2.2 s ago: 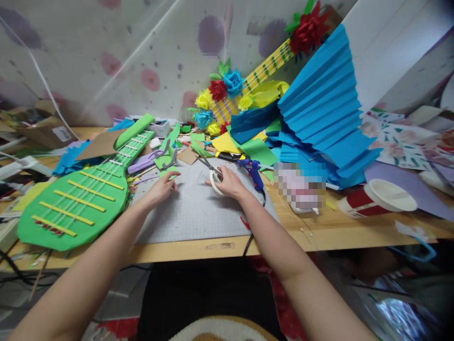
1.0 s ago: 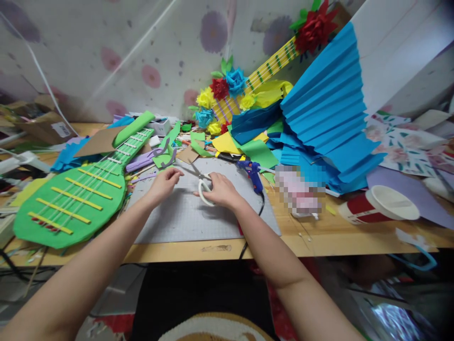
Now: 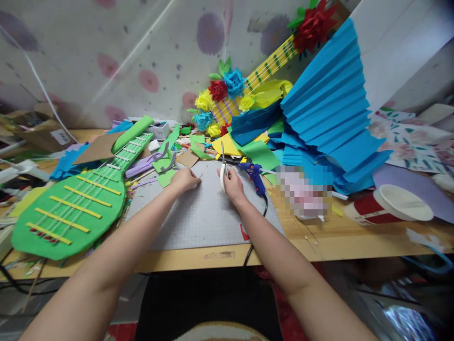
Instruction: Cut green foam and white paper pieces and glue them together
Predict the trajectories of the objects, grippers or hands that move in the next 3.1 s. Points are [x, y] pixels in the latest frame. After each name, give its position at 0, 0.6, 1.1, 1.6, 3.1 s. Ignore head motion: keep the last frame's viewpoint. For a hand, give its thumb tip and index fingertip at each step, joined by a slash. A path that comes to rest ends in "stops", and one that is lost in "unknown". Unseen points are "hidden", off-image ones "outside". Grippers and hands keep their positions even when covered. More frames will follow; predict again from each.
white-handled scissors: [223, 168] [226, 167] [225, 167] hidden [199, 186]
left hand: [200, 182]/[195, 182] [198, 182]/[195, 183] [198, 180]/[195, 180] [198, 174]/[193, 173] [194, 185]/[197, 187]

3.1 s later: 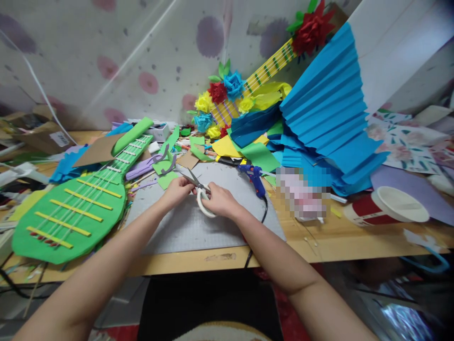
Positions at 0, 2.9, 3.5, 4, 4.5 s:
white-handled scissors: [199, 189] [212, 190] [198, 190] [200, 190] [203, 185]
left hand: [194, 187]/[197, 189] [189, 187]/[186, 187] [194, 188]/[194, 188] [194, 191]/[195, 191] [198, 187]/[195, 187]
right hand: [198, 197]/[206, 193] [203, 204]/[217, 196] [196, 201]/[206, 199] stops

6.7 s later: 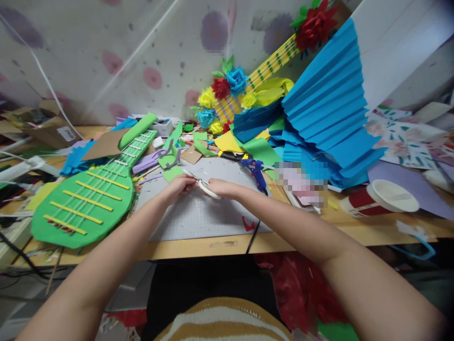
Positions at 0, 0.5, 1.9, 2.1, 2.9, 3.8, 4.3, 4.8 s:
white-handled scissors: [201, 184] [203, 179] [208, 180] [209, 172] [214, 169] [202, 184] [204, 184] [204, 181]
left hand: [197, 182]/[195, 184] [197, 182]/[196, 184] [196, 186]/[199, 178] [196, 186]/[199, 173] [191, 184]/[190, 183] [197, 183]/[196, 185] stops
right hand: [200, 191]/[206, 193] [206, 189]/[208, 187] [205, 189]/[211, 188] [201, 180]/[204, 176] [202, 170]/[209, 169] [199, 195]/[208, 184] [204, 195]/[208, 195] [205, 194]/[208, 191]

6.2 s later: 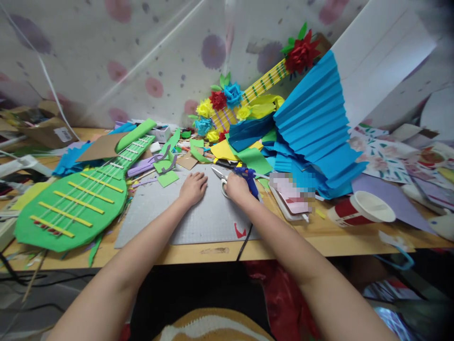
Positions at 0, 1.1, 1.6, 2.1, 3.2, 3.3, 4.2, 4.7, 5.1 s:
left hand: [206, 185]/[208, 179] [191, 162]/[191, 163] [194, 170]/[197, 167] [196, 184]/[198, 177] [193, 186]/[195, 178] [192, 185]/[195, 180] [183, 178]/[186, 178] [171, 170]/[168, 182] [157, 159]/[154, 161]
right hand: [228, 183]/[230, 179] [220, 183]/[217, 178] [220, 183]/[217, 181] [214, 189]/[208, 186] [200, 186]/[196, 184] [198, 184]/[194, 178] [200, 175]/[200, 178] [203, 173]/[205, 182] [206, 173]/[205, 178]

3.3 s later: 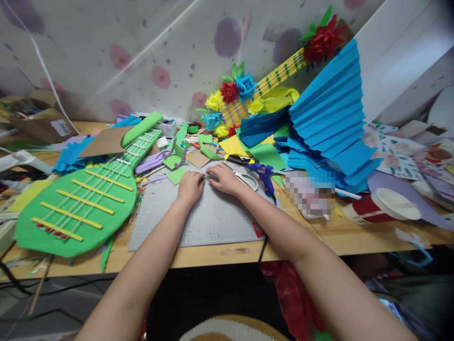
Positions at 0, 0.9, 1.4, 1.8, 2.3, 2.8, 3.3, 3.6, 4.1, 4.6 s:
left hand: [204, 182]/[206, 177] [195, 175]/[197, 174] [183, 167]/[180, 179] [168, 154]/[165, 156] [181, 172]/[161, 149] [180, 166]/[160, 151] [181, 170]/[158, 157] [182, 170]/[159, 159] [175, 170]/[152, 160] [178, 172]/[157, 161]
right hand: [210, 181]/[205, 174] [213, 171]/[212, 174] [216, 170]/[217, 178] [219, 169]/[217, 175] [221, 172]/[215, 168] [218, 173]/[213, 169] [213, 175]/[211, 174] [212, 168]/[209, 166] [215, 149]/[214, 146] unknown

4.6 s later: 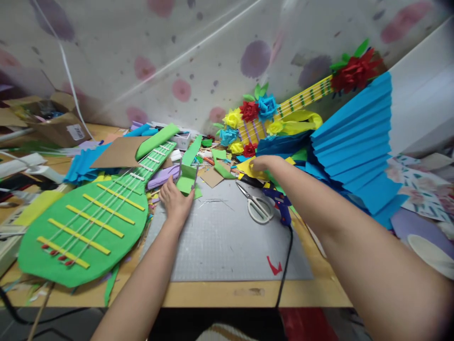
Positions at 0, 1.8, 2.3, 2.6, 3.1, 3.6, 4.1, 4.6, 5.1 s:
green foam guitar: [92, 219] [93, 212] [95, 207] [96, 205] [97, 201] [105, 197] stops
green and purple foam frame piece: [187, 179] [205, 180] stops
folded green crepe paper: [157, 141] [157, 141] [141, 140] [131, 140] [112, 139] stops
large blue pleated paper: [356, 147] [356, 147] [356, 147] [356, 147] [356, 147] [356, 147] [356, 147] [356, 147] [372, 135]
small white paper rectangle: hidden hidden hidden hidden hidden [171, 161] [233, 193] stops
left hand: [192, 189]/[171, 176] [168, 176]/[149, 166] unknown

